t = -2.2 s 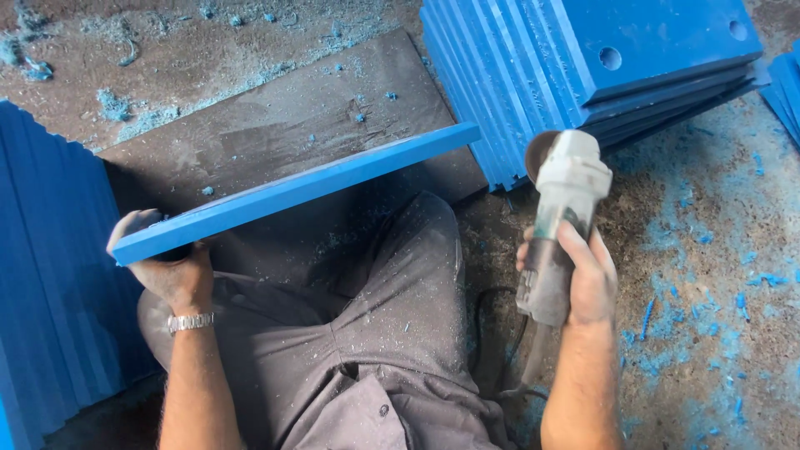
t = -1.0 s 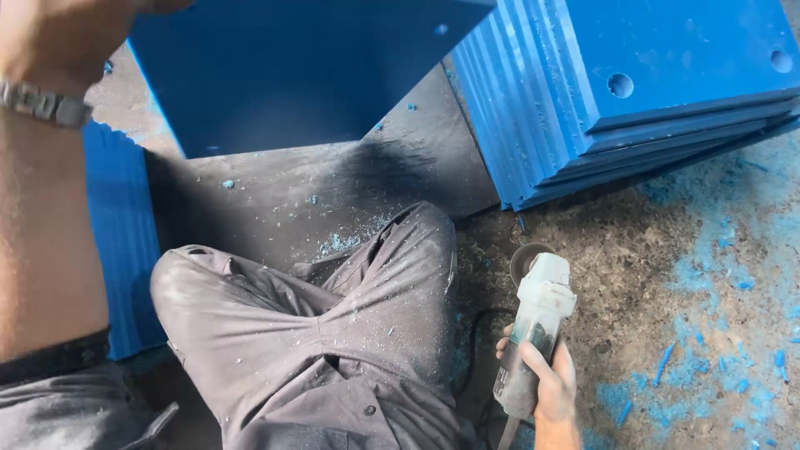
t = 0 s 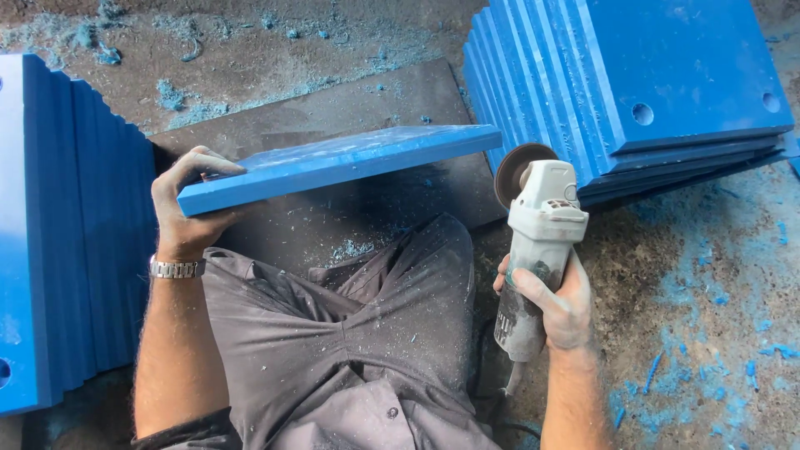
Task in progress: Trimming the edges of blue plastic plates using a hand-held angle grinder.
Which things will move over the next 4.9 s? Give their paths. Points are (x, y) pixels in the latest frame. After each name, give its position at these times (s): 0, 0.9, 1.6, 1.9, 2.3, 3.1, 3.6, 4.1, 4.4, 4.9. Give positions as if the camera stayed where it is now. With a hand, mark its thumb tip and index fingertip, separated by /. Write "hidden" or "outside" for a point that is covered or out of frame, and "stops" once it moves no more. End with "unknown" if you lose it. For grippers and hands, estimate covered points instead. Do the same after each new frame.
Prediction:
white and grey angle grinder: (538, 250) (251, 306) (508, 252) (360, 264) (533, 228) (531, 320) (533, 326) (525, 276) (455, 271) (273, 294)
blue plastic plate with corner holes: (344, 165) (344, 169) (347, 170) (351, 160) (348, 165) (323, 135) (375, 100) (315, 164) (336, 171) (360, 177)
left hand: (264, 207)/(239, 173) (251, 204)/(236, 191) (268, 206)/(240, 186) (271, 200)/(241, 180) (273, 194)/(241, 175) (465, 96)/(468, 77) (297, 56)/(283, 20) (199, 206)/(167, 185) (234, 215)/(194, 189) (257, 205)/(234, 192)
right hand: (519, 274)/(524, 242) (240, 352)/(260, 298) (504, 278)/(498, 243) (369, 310)/(374, 256) (532, 238)/(521, 217) (532, 316)/(520, 312) (528, 327)/(524, 316) (520, 292)/(511, 275) (449, 303)/(442, 264) (260, 329)/(273, 295)

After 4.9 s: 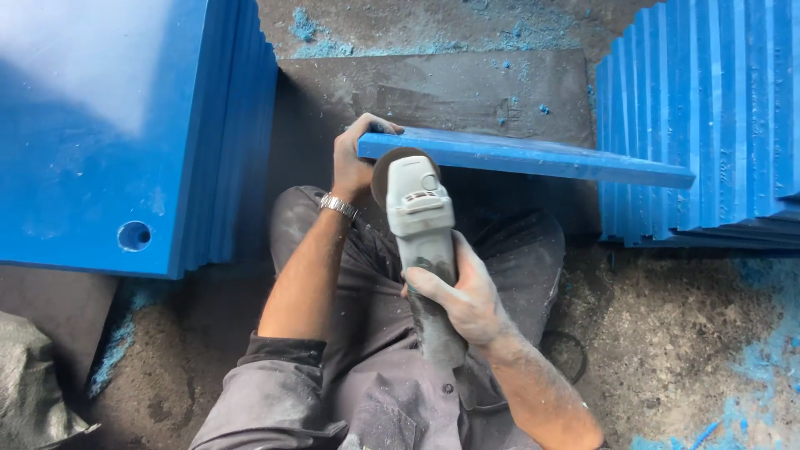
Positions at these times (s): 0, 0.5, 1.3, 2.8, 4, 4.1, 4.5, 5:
white and grey angle grinder: (425, 244) (459, 239) (702, 265) (716, 254) (670, 245) (625, 234) (463, 220) (480, 215)
blue plastic plate with corner holes: (519, 155) (523, 157) (505, 154) (499, 153) (486, 151) (499, 151) (505, 150) (515, 151)
left hand: (407, 154)/(391, 136) (410, 156)/(393, 138) (410, 156)/(391, 129) (409, 153)/(389, 126) (406, 154)/(387, 125) (405, 154)/(386, 126) (403, 150)/(381, 126) (403, 150)/(379, 125)
right hand: (413, 273)/(418, 244) (446, 256)/(450, 232) (698, 270)/(690, 251) (713, 255)/(705, 238) (662, 251)/(659, 233) (608, 248)/(614, 227) (453, 248)/(467, 209) (459, 236)/(474, 212)

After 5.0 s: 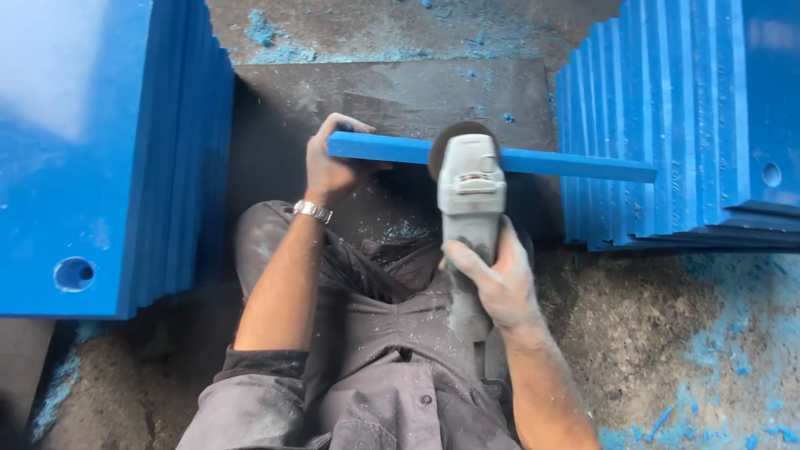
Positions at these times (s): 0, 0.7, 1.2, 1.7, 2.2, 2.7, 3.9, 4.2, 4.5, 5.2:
white and grey angle grinder: (471, 225) (415, 209) (455, 226) (436, 230) (621, 269) (428, 245) (587, 360) (597, 372) (610, 378) (685, 290)
blue plastic plate with corner holes: (500, 160) (491, 156) (495, 154) (489, 152) (484, 154) (489, 157) (471, 134) (471, 107) (571, 102) (456, 148)
left hand: (389, 158)/(365, 133) (384, 156)/(363, 131) (388, 158)/(361, 130) (384, 152)/(361, 127) (391, 158)/(364, 127) (377, 144)/(364, 131) (600, 149)/(625, 131) (615, 116)/(631, 91) (557, 54)/outside (380, 145)/(357, 126)
right hand: (452, 247)/(464, 222) (397, 232)/(412, 205) (437, 238)/(449, 216) (424, 249)/(430, 222) (620, 275)/(614, 253) (427, 261)/(422, 236) (590, 357)/(576, 349) (601, 371)/(584, 362) (610, 383)/(597, 364) (671, 320)/(664, 283)

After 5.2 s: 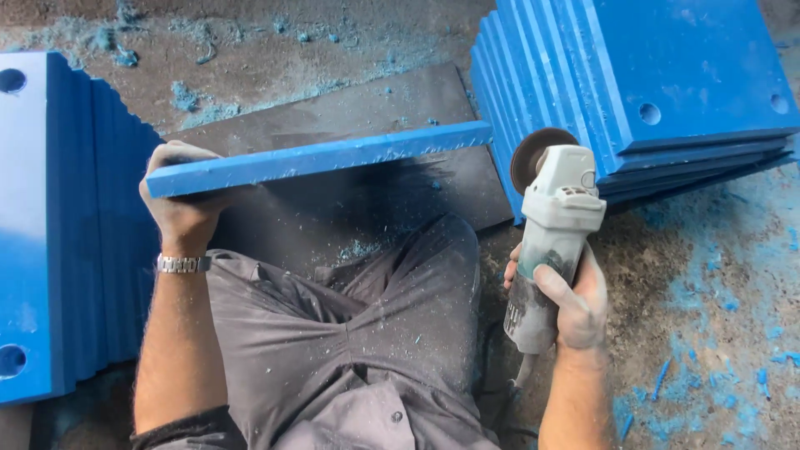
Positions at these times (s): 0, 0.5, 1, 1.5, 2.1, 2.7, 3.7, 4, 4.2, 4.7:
white and grey angle grinder: (551, 238) (539, 211) (462, 216) (481, 225) (436, 231) (331, 246) (226, 267) (335, 260) (459, 241) (228, 303)
blue plastic plate with corner holes: (322, 162) (324, 170) (309, 174) (314, 172) (300, 177) (306, 175) (309, 175) (306, 173) (310, 175) (323, 178)
left hand: (243, 180)/(210, 169) (249, 192)/(211, 174) (254, 193)/(213, 175) (246, 191)/(208, 180) (241, 195)/(198, 182) (243, 201)/(194, 183) (230, 194)/(195, 178) (240, 200)/(196, 184) (248, 201)/(201, 186) (233, 196)/(202, 185)
right hand: (540, 270)/(539, 236) (530, 237)/(530, 200) (449, 255)/(463, 213) (463, 254)/(474, 220) (414, 260)/(429, 223) (315, 288)/(332, 240) (214, 314)/(233, 257) (324, 303)/(336, 256) (450, 260)/(455, 223) (223, 340)/(235, 288)

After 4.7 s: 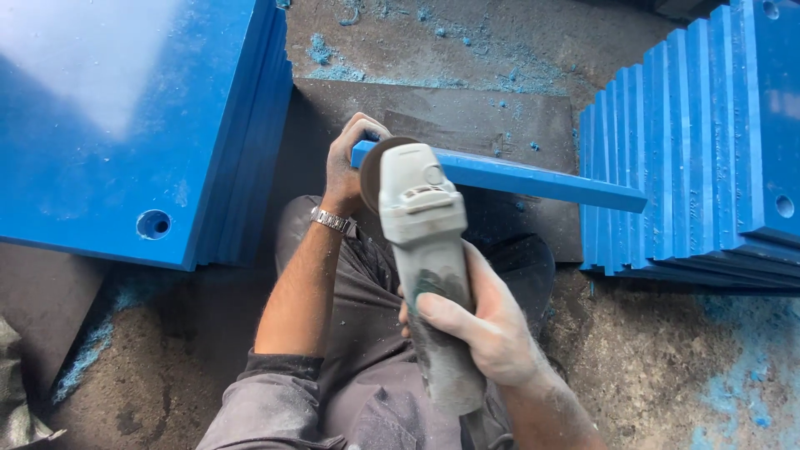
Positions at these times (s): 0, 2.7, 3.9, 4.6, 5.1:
white and grey angle grinder: (428, 262) (697, 383) hidden hidden hidden
blue plastic plate with corner holes: (498, 176) (540, 152) (385, 221) (156, 153) (134, 119)
left hand: (405, 163)/(386, 143) (489, 158)/(489, 147) (308, 352)/(270, 279) outside outside
right hand: (432, 295)/(422, 249) (620, 375)/(648, 380) (496, 275)/(462, 251) (276, 173)/(274, 158) (204, 149)/(270, 126)

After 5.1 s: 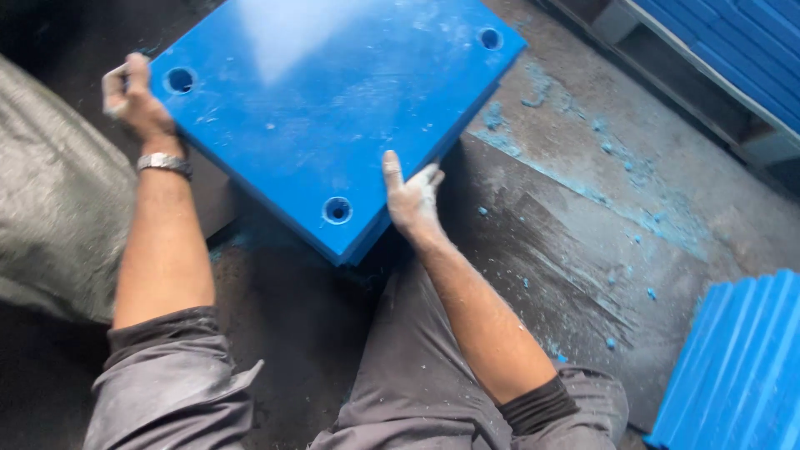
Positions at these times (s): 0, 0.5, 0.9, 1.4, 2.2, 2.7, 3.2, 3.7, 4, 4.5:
left hand: (133, 54)/(137, 64) (406, 199)/(403, 192) outside outside outside outside outside outside stops
right hand: (385, 157)/(440, 156) (456, 314)/(464, 298) outside outside outside outside outside outside outside outside

